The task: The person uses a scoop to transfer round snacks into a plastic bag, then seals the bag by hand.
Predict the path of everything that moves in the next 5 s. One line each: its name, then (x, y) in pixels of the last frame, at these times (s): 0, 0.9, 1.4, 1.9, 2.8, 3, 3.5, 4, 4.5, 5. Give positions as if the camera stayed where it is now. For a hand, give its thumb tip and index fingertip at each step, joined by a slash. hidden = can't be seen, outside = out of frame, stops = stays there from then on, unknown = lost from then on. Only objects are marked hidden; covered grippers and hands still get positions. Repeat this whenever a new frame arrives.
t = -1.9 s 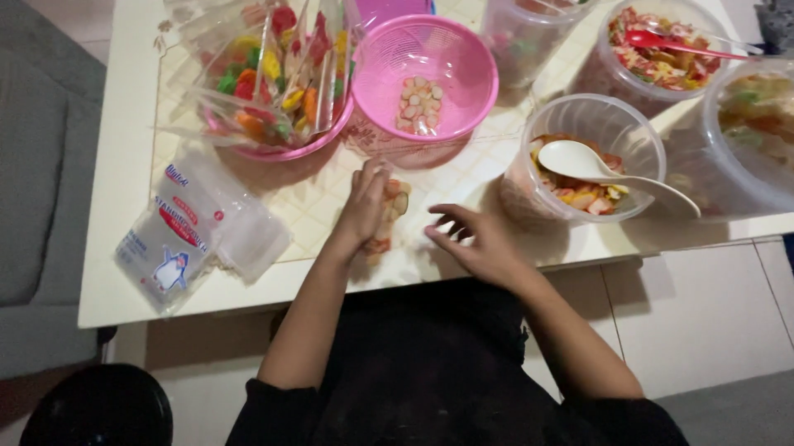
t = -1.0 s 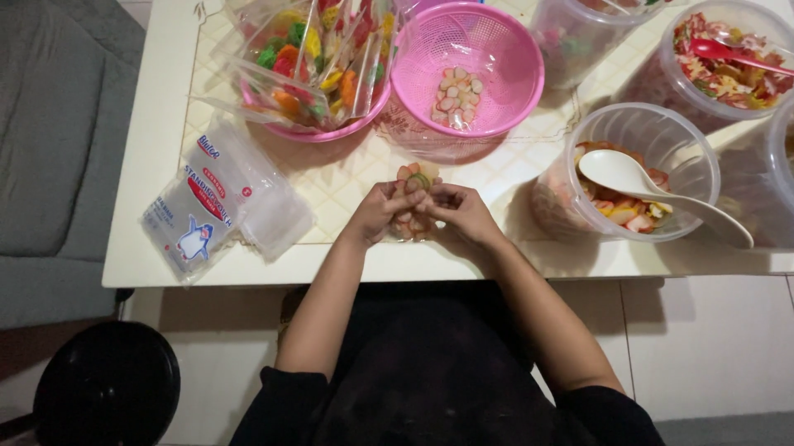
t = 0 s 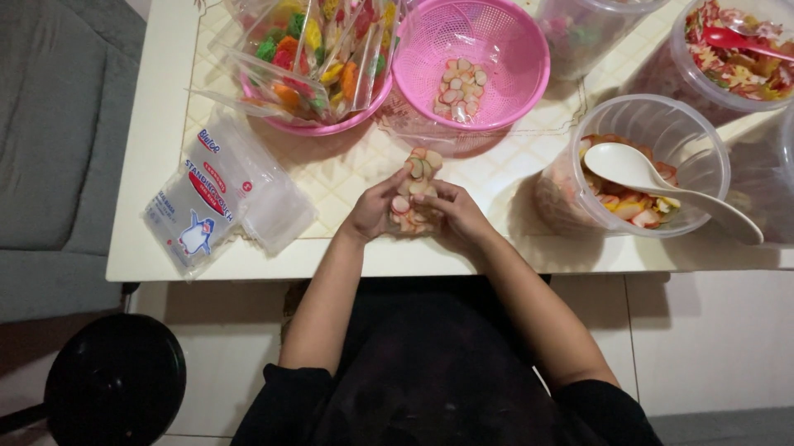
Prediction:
clear plastic bag filled with round snacks: (416, 195) (419, 194) (421, 193) (421, 192) (403, 178) (407, 177) (414, 175) (429, 215) (419, 215) (416, 219)
left hand: (410, 160)/(438, 167) (421, 177)/(426, 170) (420, 174)/(419, 182) (420, 173)/(418, 182) (390, 159)/(395, 148) (370, 148)/(384, 135) (368, 149)/(385, 134) (402, 169)/(402, 162) (410, 168)/(411, 167) (407, 166)/(410, 172)
right hand: (409, 193)/(410, 190) (417, 182)/(420, 182) (409, 178)/(425, 190) (416, 184)/(428, 195) (399, 204)/(405, 194) (419, 183)/(429, 187) (423, 186)/(430, 190) (450, 189)/(438, 200) (418, 162)/(422, 170) (422, 168)/(423, 170)

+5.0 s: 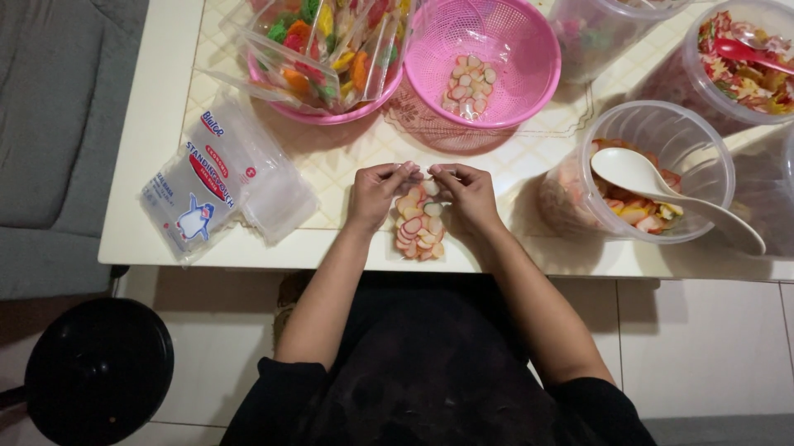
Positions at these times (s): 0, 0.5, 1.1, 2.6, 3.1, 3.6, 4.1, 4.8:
clear plastic bag filled with round snacks: (419, 218) (426, 222) (425, 219) (435, 195) (425, 190) (423, 189) (418, 190) (434, 157)
left hand: (413, 163)/(415, 170) (425, 170)/(423, 173) (413, 159)/(416, 170) (427, 187)/(430, 171) (427, 178)/(424, 170) (431, 184)/(424, 181) (420, 159)/(418, 170) (340, 140)/(390, 148)
right hand: (428, 167)/(428, 169) (418, 172)/(422, 171) (434, 161)/(432, 177) (419, 200)/(431, 206) (422, 186)/(426, 199) (417, 192)/(427, 202) (406, 203)/(420, 206) (457, 196)/(468, 192)

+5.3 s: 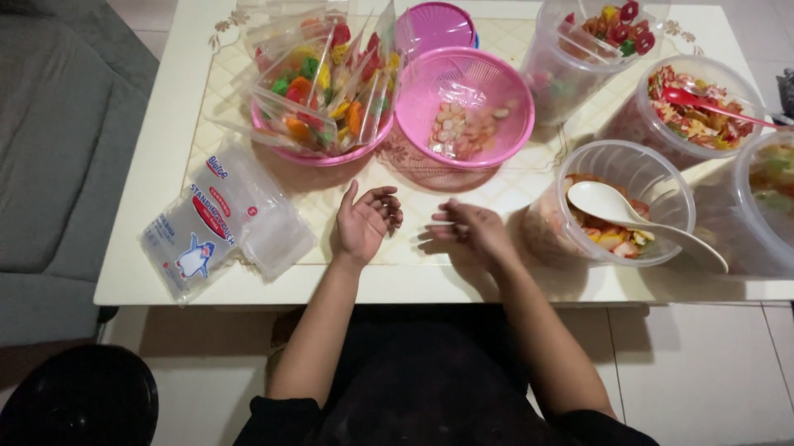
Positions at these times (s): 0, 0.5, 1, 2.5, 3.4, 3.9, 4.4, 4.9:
empty clear plastic pouch: hidden hidden hidden (345, 227) (394, 240) (391, 228) (397, 230) (402, 235)
left hand: (352, 182)/(393, 189) (374, 222)/(366, 200) (227, 231)/(194, 213) (313, 242)/(316, 255) (415, 239)/(396, 186) (433, 260)/(417, 192) (429, 241)/(409, 224) (415, 239)/(418, 239)
right hand: (451, 203)/(441, 209) (405, 229)/(405, 222) (294, 263)/(272, 249) (401, 246)/(394, 240) (446, 228)/(428, 239) (426, 221)/(428, 220) (418, 236)/(427, 230) (410, 258)/(421, 250)

